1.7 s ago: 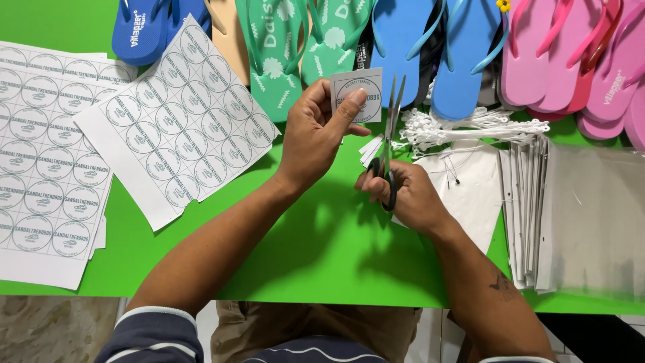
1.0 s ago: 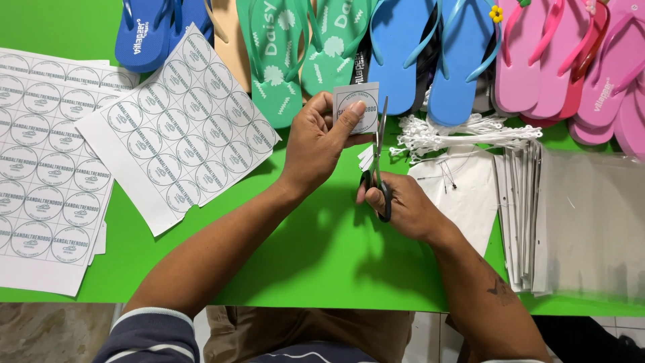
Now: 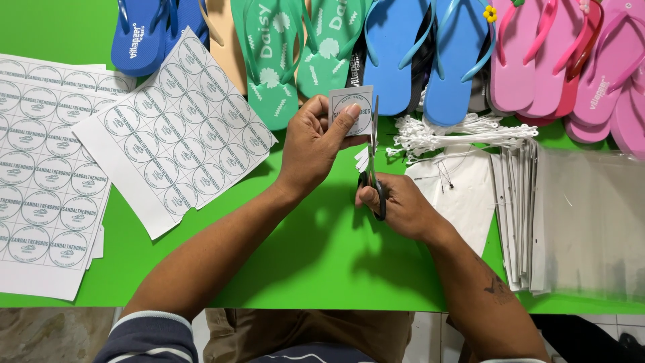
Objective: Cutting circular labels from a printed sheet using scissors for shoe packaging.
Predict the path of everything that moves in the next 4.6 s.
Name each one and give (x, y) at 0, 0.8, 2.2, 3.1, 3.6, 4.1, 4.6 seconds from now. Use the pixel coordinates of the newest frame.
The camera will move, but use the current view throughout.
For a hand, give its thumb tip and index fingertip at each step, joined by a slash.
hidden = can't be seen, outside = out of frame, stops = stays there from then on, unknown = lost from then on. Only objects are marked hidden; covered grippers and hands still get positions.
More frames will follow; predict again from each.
black-handled scissors: (372, 161) (370, 159) (369, 156) (453, 150) (464, 151) (390, 150) (372, 163)
small square paper label: (351, 111) (348, 109) (346, 108) (366, 139) (379, 129) (350, 99) (354, 102)
left hand: (353, 107)/(349, 116) (349, 107)/(344, 115) (349, 101)/(344, 113) (366, 117)/(368, 118) (380, 131)/(371, 133) (353, 99)/(346, 108) (355, 101)/(348, 112)
right hand: (359, 184)/(361, 207) (358, 182)/(361, 207) (355, 184)/(360, 207) (384, 156)/(407, 145) (395, 147)/(420, 139) (376, 175)/(359, 178) (358, 192)/(356, 204)

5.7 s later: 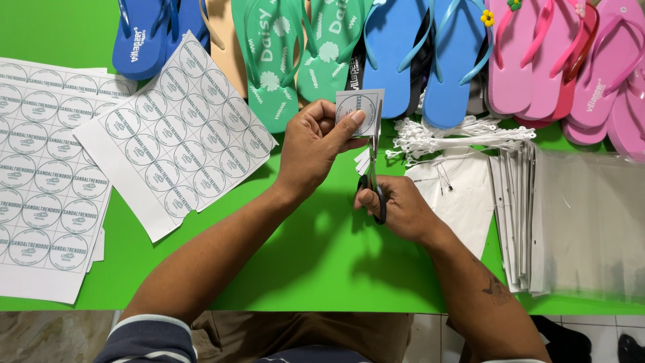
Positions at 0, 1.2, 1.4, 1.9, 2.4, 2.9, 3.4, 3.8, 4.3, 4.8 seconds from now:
small square paper label: (358, 113) (353, 110) (353, 111) (352, 110) (345, 116) (344, 116) (346, 119) (345, 119) (347, 121) (350, 125)
left hand: (356, 115)/(350, 123) (354, 109)/(347, 119) (353, 110)/(346, 120) (354, 110)/(345, 119) (352, 100)/(349, 108) (349, 103)/(344, 112) (352, 106)/(347, 114) (353, 105)/(347, 114) (356, 107)/(351, 115) (359, 112)/(354, 119)

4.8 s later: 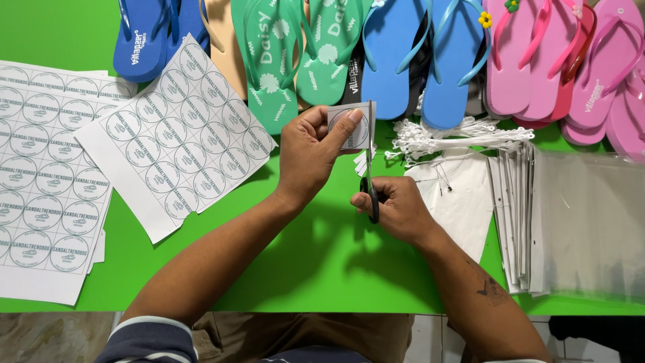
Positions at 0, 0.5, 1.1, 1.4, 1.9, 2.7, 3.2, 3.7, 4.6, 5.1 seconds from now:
black-handled scissors: (369, 163) (369, 162) (457, 151) (449, 155) (468, 161) (381, 160) (374, 166) stops
small square paper label: (349, 126) (348, 125) (364, 155) (363, 149) (378, 135) (355, 106) (356, 110) stops
left hand: (358, 113)/(353, 121) (358, 112)/(353, 120) (376, 162)/(367, 119) (375, 155)/(366, 110) (386, 145)/(377, 135) (356, 108)/(352, 116) (352, 114)/(348, 120) stops
right hand: (350, 191)/(359, 210) (350, 193)/(362, 208) (392, 155)/(411, 147) (381, 163)/(408, 149) (394, 153)/(421, 145) (356, 189)/(356, 195) (352, 193)/(360, 208) (352, 191)/(368, 208) (352, 189)/(368, 209) (353, 188)/(361, 208)

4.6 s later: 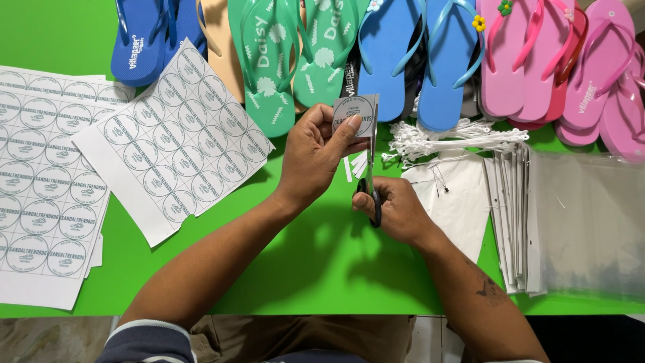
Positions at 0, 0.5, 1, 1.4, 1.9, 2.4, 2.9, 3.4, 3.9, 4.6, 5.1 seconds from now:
black-handled scissors: (371, 166) (370, 165) (370, 165) (370, 163) (364, 167) (364, 167) (364, 168) (364, 167) (366, 166) (376, 159) (436, 157)
small square paper label: (354, 116) (352, 115) (351, 115) (350, 114) (340, 122) (342, 125) (342, 125) (343, 126) (345, 129) (344, 129) (357, 149)
left hand: (353, 118)/(351, 125) (353, 117)/(349, 125) (350, 118)/(347, 125) (352, 116)/(349, 123) (349, 110)/(347, 119) (351, 113)/(349, 123) (351, 114)/(350, 123) (352, 114)/(350, 124) (354, 118)/(351, 126) (357, 116)/(355, 125) (366, 138)/(367, 143)
right hand: (349, 191)/(365, 211) (350, 190)/(358, 210) (350, 190)/(359, 210) (350, 190)/(360, 209) (347, 198)/(360, 213) (347, 197)/(361, 212) (348, 196)/(361, 212) (348, 196)/(361, 211) (348, 195)/(363, 212) (352, 186)/(361, 205) (368, 171)/(392, 154)

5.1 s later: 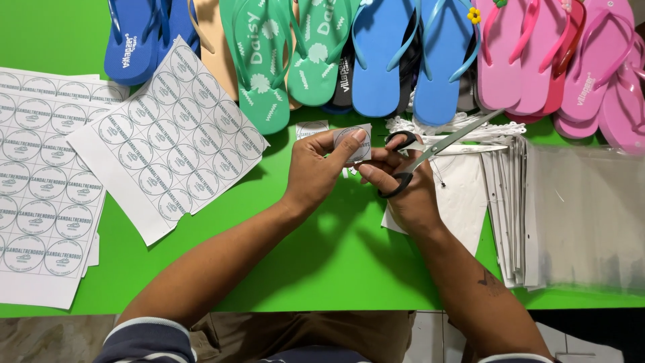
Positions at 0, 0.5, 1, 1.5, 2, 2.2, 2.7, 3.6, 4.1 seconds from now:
black-handled scissors: (431, 151) (443, 141) (436, 142) (425, 145) (419, 147) (401, 152) (389, 157) (409, 154) (419, 146)
small square paper label: (352, 144) (375, 171) (325, 125) (320, 128) (323, 138) (323, 137) (321, 137) (318, 140) hidden
partly cut printed label sheet: (170, 140) (170, 140) (170, 140) (170, 140) (170, 140) (170, 140) (170, 140) (168, 125) (308, 104)
white paper offcut strips: (351, 171) (351, 171) (351, 171) (351, 171) (351, 171) (351, 164) (353, 158) (353, 162) hidden
left hand: (361, 133)/(363, 139) (373, 160)/(366, 158) (313, 117)/(311, 127) (313, 122)/(309, 134) (316, 129)/(302, 133) (306, 149)/(314, 133) (308, 150)/(311, 138) (254, 106)/(263, 103) (380, 203)/(378, 201)
right hand: (364, 166)/(388, 149) (377, 149)/(407, 137) (381, 143)/(403, 140) (370, 152)/(393, 146) (371, 155)/(393, 147) (352, 176)/(371, 157) (355, 175)/(369, 162) (366, 161)/(378, 157) (368, 157)/(392, 148)

